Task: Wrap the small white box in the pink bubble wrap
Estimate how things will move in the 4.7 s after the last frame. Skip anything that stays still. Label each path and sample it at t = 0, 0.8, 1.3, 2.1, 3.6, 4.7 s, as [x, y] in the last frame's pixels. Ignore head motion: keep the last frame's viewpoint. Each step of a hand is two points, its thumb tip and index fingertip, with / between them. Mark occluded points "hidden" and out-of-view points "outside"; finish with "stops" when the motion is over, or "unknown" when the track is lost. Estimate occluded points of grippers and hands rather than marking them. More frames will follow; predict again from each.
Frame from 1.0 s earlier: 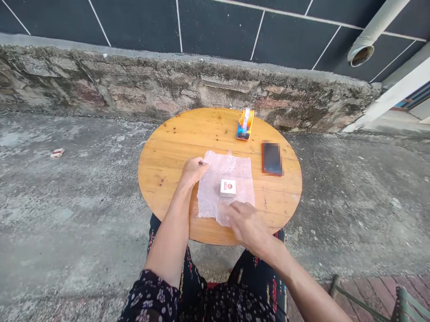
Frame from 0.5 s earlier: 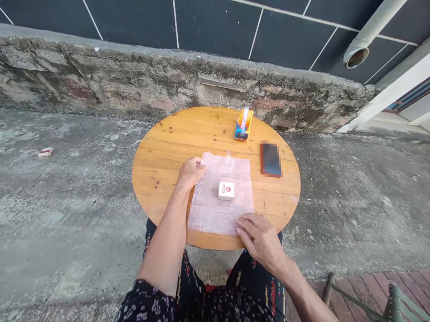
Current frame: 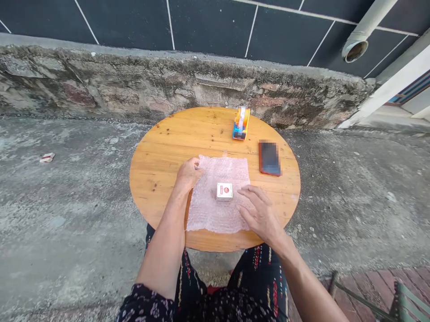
small white box: [224, 191] [224, 191] [225, 192] [278, 190] stops
left hand: [201, 171]/[202, 166] [201, 171]/[202, 166] [201, 171]/[203, 167] [201, 171]/[203, 167] [205, 207]/[207, 192] [204, 208]/[205, 196]
right hand: [241, 206]/[238, 192] [247, 232]/[245, 204] [227, 201]/[223, 180] [276, 192]/[275, 179] [227, 201]/[229, 183] [239, 196]/[241, 182]

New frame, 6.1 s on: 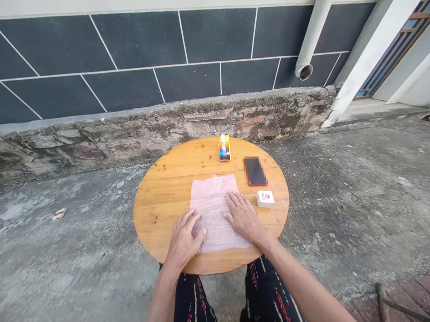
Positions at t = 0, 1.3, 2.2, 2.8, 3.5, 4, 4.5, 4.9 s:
left hand: [201, 227]/[201, 215] [203, 215]/[202, 205] [203, 215]/[196, 200] [204, 215]/[200, 205] stops
right hand: [225, 212]/[226, 196] [226, 222]/[217, 212] [206, 206]/[204, 205] [214, 204]/[211, 204] [199, 180]/[199, 180] [204, 191]/[203, 191] [213, 188]/[213, 186] [216, 197]/[215, 194]

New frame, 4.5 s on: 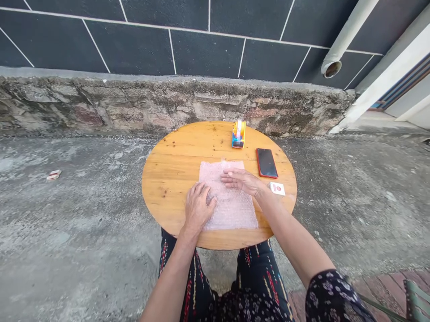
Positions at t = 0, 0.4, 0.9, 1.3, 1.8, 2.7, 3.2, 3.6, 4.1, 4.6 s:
left hand: [214, 198]/[211, 188] [213, 198]/[211, 188] [214, 197]/[211, 188] [213, 197]/[211, 188] [212, 195]/[209, 184] [215, 231]/[218, 216] [211, 226]/[212, 212] [220, 198]/[220, 187] [211, 204]/[212, 194] [212, 205]/[214, 195]
right hand: [229, 173]/[227, 171] [232, 182]/[229, 179] [235, 195]/[231, 191] [239, 200]/[234, 193] [231, 176]/[229, 174] [234, 174]/[231, 174] [244, 172]/[244, 166] [241, 173]/[238, 170] [237, 200]/[232, 193] [235, 218]/[228, 202]

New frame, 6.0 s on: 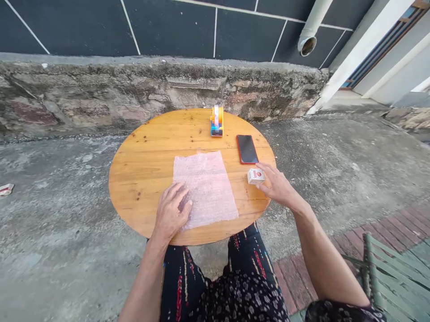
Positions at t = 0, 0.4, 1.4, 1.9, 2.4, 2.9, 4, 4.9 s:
small white box: [256, 176] [256, 177] [202, 183] [202, 183] [202, 184] [202, 185] stops
right hand: [260, 184]/[255, 165] [259, 182]/[253, 166] [206, 189]/[195, 177] [206, 189]/[195, 177] [206, 189]/[195, 177] [206, 189]/[195, 177] [220, 223]/[216, 219] [225, 220]/[223, 224]

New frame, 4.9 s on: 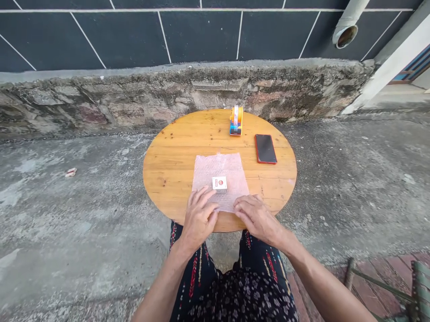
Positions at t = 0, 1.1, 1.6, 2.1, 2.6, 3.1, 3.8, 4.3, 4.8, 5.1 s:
small white box: [220, 184] [218, 189] [220, 188] [220, 187] [220, 189] [222, 193] [222, 193] [221, 193] [219, 190] [219, 190]
left hand: [214, 209]/[220, 209] [213, 209]/[217, 211] [212, 211]/[216, 213] [215, 186]/[217, 186] [216, 185]/[218, 186] [216, 189]/[218, 187] [214, 186]/[218, 182] [180, 203]/[180, 198] [197, 197]/[195, 199] [205, 195]/[202, 197]
right hand: [238, 212]/[236, 216] [225, 198]/[215, 182] [225, 192]/[214, 178] [239, 191]/[237, 173] [241, 186]/[240, 179] [244, 193]/[249, 181] [223, 198]/[216, 194] stops

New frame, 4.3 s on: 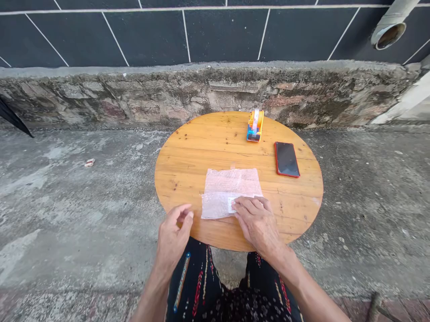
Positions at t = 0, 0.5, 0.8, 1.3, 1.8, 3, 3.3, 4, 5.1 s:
pink bubble wrap sheet: [232, 193] [233, 191] [235, 192] [236, 191] [237, 191] [243, 190] [244, 190] stops
left hand: [191, 212]/[190, 206] [210, 208]/[206, 208] [218, 206]/[214, 207] [222, 204]/[211, 196] [219, 204]/[215, 205] [228, 203]/[229, 204] [232, 204]/[234, 207] [233, 211]/[238, 218] [236, 214]/[236, 216]
right hand: [238, 211]/[232, 206] [238, 210]/[232, 206] [238, 210]/[233, 209] [238, 208]/[235, 211] [238, 208]/[235, 211] [237, 208]/[233, 210] [239, 208]/[234, 209] [251, 204]/[240, 199] [264, 209]/[262, 203]

